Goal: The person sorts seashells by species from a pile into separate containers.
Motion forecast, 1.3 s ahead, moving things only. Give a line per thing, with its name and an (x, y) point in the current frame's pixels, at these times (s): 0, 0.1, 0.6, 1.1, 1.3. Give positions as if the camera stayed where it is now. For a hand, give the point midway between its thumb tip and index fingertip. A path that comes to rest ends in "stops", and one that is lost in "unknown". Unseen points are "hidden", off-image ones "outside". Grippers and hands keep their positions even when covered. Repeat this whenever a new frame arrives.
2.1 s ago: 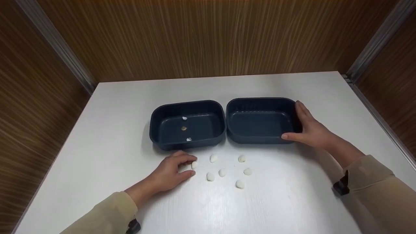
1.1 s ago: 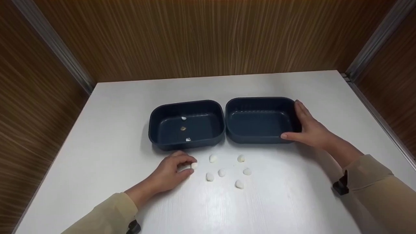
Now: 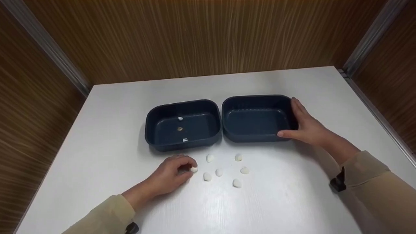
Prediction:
white seashell: (194, 170) (195, 170) (211, 146) (232, 112) (235, 108)
left hand: (197, 168) (198, 169) (215, 145) (237, 112) (239, 107)

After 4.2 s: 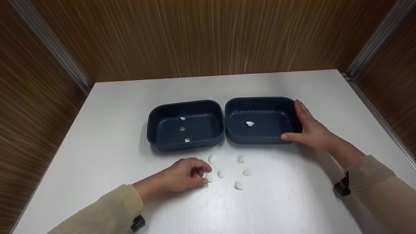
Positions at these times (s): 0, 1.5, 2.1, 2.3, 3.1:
white seashell: (209, 177) (209, 178) (209, 178) (208, 177) (215, 167)
left hand: (212, 175) (211, 178) (211, 178) (211, 177) (217, 168)

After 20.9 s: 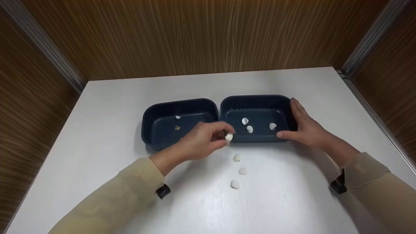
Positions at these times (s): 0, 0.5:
white seashell: (229, 137) (238, 112)
left hand: (235, 138) (243, 113)

